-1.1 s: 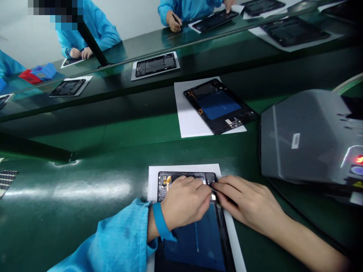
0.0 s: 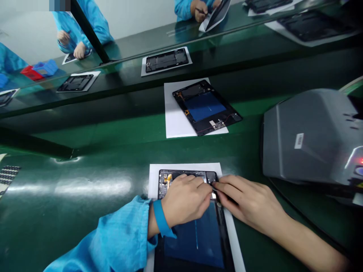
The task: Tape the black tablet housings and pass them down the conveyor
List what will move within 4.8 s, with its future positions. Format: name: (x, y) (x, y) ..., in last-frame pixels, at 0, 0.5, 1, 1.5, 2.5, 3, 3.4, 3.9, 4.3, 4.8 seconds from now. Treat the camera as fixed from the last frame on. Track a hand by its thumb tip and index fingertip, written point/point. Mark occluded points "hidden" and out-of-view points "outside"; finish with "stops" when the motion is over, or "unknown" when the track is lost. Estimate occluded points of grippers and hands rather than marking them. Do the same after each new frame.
left hand: (211, 194)/(205, 196) (211, 193)/(206, 195) (211, 193)/(207, 195) (211, 192)/(207, 195) (211, 192)/(206, 195) (212, 191)/(206, 193) (211, 191)/(206, 192) (214, 192)/(208, 193) (220, 194)/(214, 195) (219, 196)/(214, 196)

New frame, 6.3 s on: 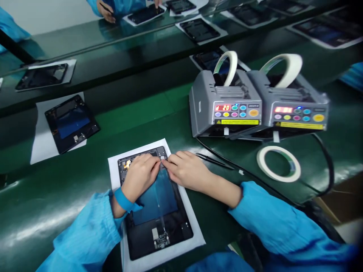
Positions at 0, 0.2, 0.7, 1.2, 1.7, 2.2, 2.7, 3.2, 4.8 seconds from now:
black tablet housing on white paper: (72, 123) (72, 123) (72, 123) (72, 123) (72, 123) (72, 123) (72, 123) (5, 149) (147, 208)
small piece of white tape: (276, 137) (276, 137) (275, 135) (195, 174) (118, 168) (118, 169) (117, 170) hidden hidden
left hand: (160, 163)/(160, 164) (159, 163)/(159, 164) (156, 167)/(157, 166) (122, 190)/(122, 177) (127, 193)/(126, 173) (128, 193)/(126, 175) (128, 194)/(127, 176) (44, 165)/(45, 158) (168, 269)/(163, 270)
right hand: (169, 170)/(163, 162) (167, 169)/(161, 163) (272, 147)/(277, 138) (206, 175)/(200, 171) (126, 165)/(125, 162) (127, 166)/(127, 165) (126, 170)/(128, 168) (131, 181)/(126, 173) (182, 243)/(179, 225)

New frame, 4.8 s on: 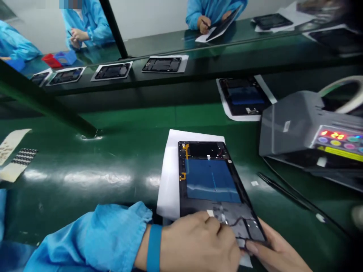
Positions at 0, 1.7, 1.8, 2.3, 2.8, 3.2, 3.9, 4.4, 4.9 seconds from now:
black tablet housing on white paper: (214, 189) (205, 187) stops
small piece of white tape: (322, 162) (338, 154) (295, 163) (236, 152) (239, 154) (238, 156) (237, 156) (234, 159) (231, 160)
left hand: (233, 248)/(224, 247) (216, 211)/(212, 209) (219, 199)/(214, 197) (223, 160)/(218, 162) (225, 158)/(222, 160) (224, 157)/(221, 159) (227, 157)/(224, 159) (227, 158)/(222, 160) (226, 158)/(220, 161)
right hand: (242, 237)/(231, 222) (320, 172)/(321, 168) (290, 175)/(286, 171) (238, 162)/(233, 156) (238, 161)/(233, 157) (237, 162)/(231, 157) (236, 162)/(230, 157) (233, 165)/(228, 158) (232, 166)/(228, 158)

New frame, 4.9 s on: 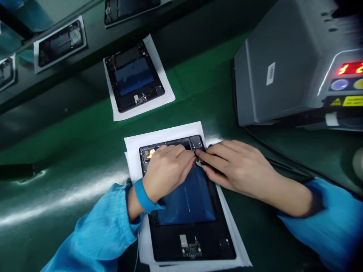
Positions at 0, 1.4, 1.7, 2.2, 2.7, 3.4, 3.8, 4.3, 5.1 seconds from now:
small piece of white tape: (199, 163) (197, 153) stops
small piece of white tape: outside outside outside outside outside (163, 178) (141, 157) (141, 159) (142, 168)
left hand: (195, 158)/(191, 160) (193, 158)/(190, 160) (193, 158)/(190, 160) (192, 155)/(190, 156) (192, 154)/(190, 155) (149, 180)/(150, 163) (149, 182)/(150, 165) (149, 182)/(149, 167) (127, 232)/(129, 202)
right hand: (204, 165)/(198, 153) (202, 153)/(201, 150) (202, 153)/(199, 153) (223, 178)/(214, 159) outside (173, 173)/(166, 167) (152, 154)/(150, 150) (150, 157)/(153, 155) (217, 215)/(221, 197)

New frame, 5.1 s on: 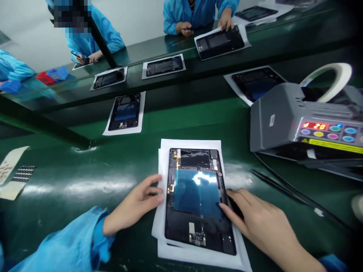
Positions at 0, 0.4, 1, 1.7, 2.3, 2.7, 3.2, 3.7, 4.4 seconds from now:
small piece of white tape: (179, 153) (180, 151) (182, 148) (182, 149) (176, 140) (172, 166) (153, 166) (146, 160) (173, 148)
left hand: (159, 191)/(163, 174) (180, 163)/(176, 159) (180, 157)/(175, 160) (175, 153)/(176, 157) (177, 144)/(174, 148) (177, 162)/(176, 165) (157, 166)/(161, 168) (154, 161)/(158, 164) (176, 169)/(175, 158)
right hand: (227, 203)/(232, 196) (202, 175)/(201, 170) (189, 157)/(183, 153) (188, 161)/(182, 159) (185, 157)/(176, 143) (176, 167)/(180, 164) (159, 171)/(159, 154) (156, 163)/(157, 162) (181, 152)/(179, 153)

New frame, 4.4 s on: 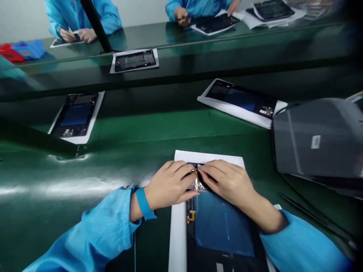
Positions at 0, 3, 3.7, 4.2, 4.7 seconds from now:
black tablet housing on white paper: (225, 225) hidden (194, 211) (39, 251) (71, 196)
black tablet housing on white paper: (75, 116) (75, 116) (247, 231) (218, 219) (218, 210)
left hand: (200, 194)/(195, 177) outside (214, 268)/(206, 238) (15, 250)/(42, 232) (154, 253)/(159, 229)
right hand: (204, 171)/(200, 171) outside/(164, 247) (275, 249)/(263, 238) (248, 232)/(238, 223) outside

